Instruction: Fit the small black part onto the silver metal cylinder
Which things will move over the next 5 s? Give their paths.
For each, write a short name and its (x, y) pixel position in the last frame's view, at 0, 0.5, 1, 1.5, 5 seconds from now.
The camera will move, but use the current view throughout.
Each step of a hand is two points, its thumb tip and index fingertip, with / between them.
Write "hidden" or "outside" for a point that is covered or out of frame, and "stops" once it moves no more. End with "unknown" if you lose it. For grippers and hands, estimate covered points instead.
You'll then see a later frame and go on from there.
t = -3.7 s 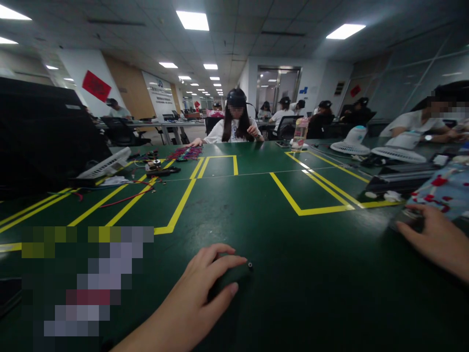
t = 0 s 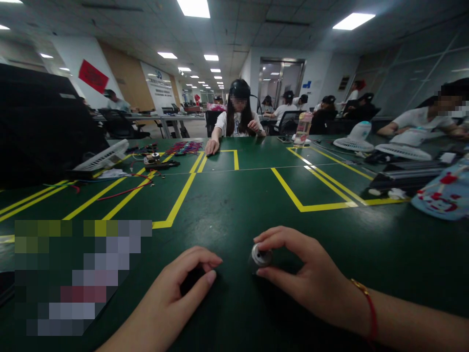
silver metal cylinder: (260, 258) (263, 253) (266, 249) (269, 246) hidden
small black part: hidden (261, 245) (258, 253) (256, 260) hidden
left hand: (214, 270)/(223, 267) (255, 248)/(266, 243) (247, 260)/(252, 262) (252, 260)/(257, 255) (210, 263)/(217, 265)
right hand: (264, 275)/(260, 251) (259, 275)/(258, 236) (266, 266)/(260, 242) (268, 263)/(264, 234) unknown

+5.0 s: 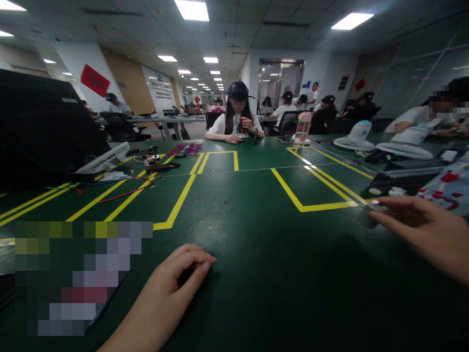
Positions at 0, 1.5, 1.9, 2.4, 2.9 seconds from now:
silver metal cylinder: hidden (257, 248) (257, 246) (265, 244) (335, 217)
small black part: hidden (258, 226) (256, 237) (253, 256) (253, 256)
left hand: (209, 263)/(217, 266) (253, 278)/(252, 235) (253, 240)/(260, 237) (248, 252)/(253, 255) (218, 256)/(225, 255)

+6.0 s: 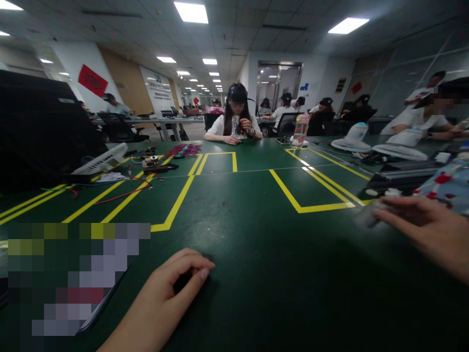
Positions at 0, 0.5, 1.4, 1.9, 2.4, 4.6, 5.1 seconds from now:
silver metal cylinder: (370, 214) (261, 253) (254, 246) (257, 244) (280, 234) hidden hidden
small black part: hidden hidden (250, 236) (252, 229) (252, 257) hidden hidden
left hand: (206, 269)/(215, 273) (206, 270)/(215, 275) (212, 267)/(221, 267) (248, 233)/(254, 236) (243, 255)/(248, 249) (210, 269)/(218, 276) (209, 271)/(218, 278)
right hand: (363, 215)/(363, 208) (259, 233)/(254, 248) (257, 257)/(252, 236) (259, 260)/(255, 224) (280, 242)/(279, 221) unknown

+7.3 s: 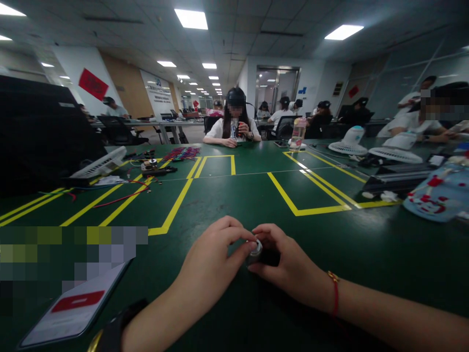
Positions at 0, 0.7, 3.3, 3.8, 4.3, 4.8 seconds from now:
silver metal cylinder: (254, 251) (304, 228) hidden (325, 227) (258, 251) (249, 254)
small black part: (256, 242) (250, 260) hidden hidden hidden (245, 241)
left hand: (251, 241)/(259, 244) (226, 256)/(232, 252) (206, 273)/(211, 279) (208, 272)/(214, 280) (207, 271)/(214, 280) (235, 257)/(244, 246)
right hand: (252, 271)/(251, 236) (301, 235)/(303, 216) unknown

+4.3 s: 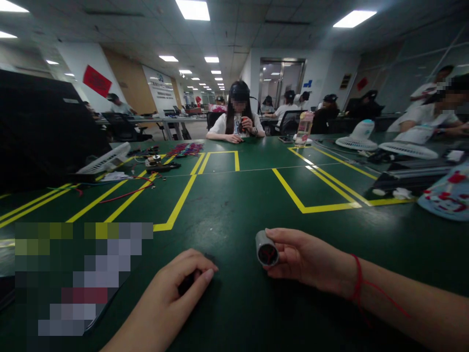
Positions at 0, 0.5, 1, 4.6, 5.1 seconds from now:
silver metal cylinder: (266, 249) (256, 253) (265, 248) (408, 219) (268, 257)
small black part: hidden (252, 239) (252, 256) hidden hidden
left hand: (214, 269)/(220, 277) (242, 255)/(251, 243) (248, 252)/(251, 253) (207, 320)/(224, 264) (254, 284)/(264, 244)
right hand: (267, 231)/(261, 238) (262, 269)/(254, 238) (268, 264)/(261, 236) (407, 218)/(420, 213) (269, 232)/(261, 250)

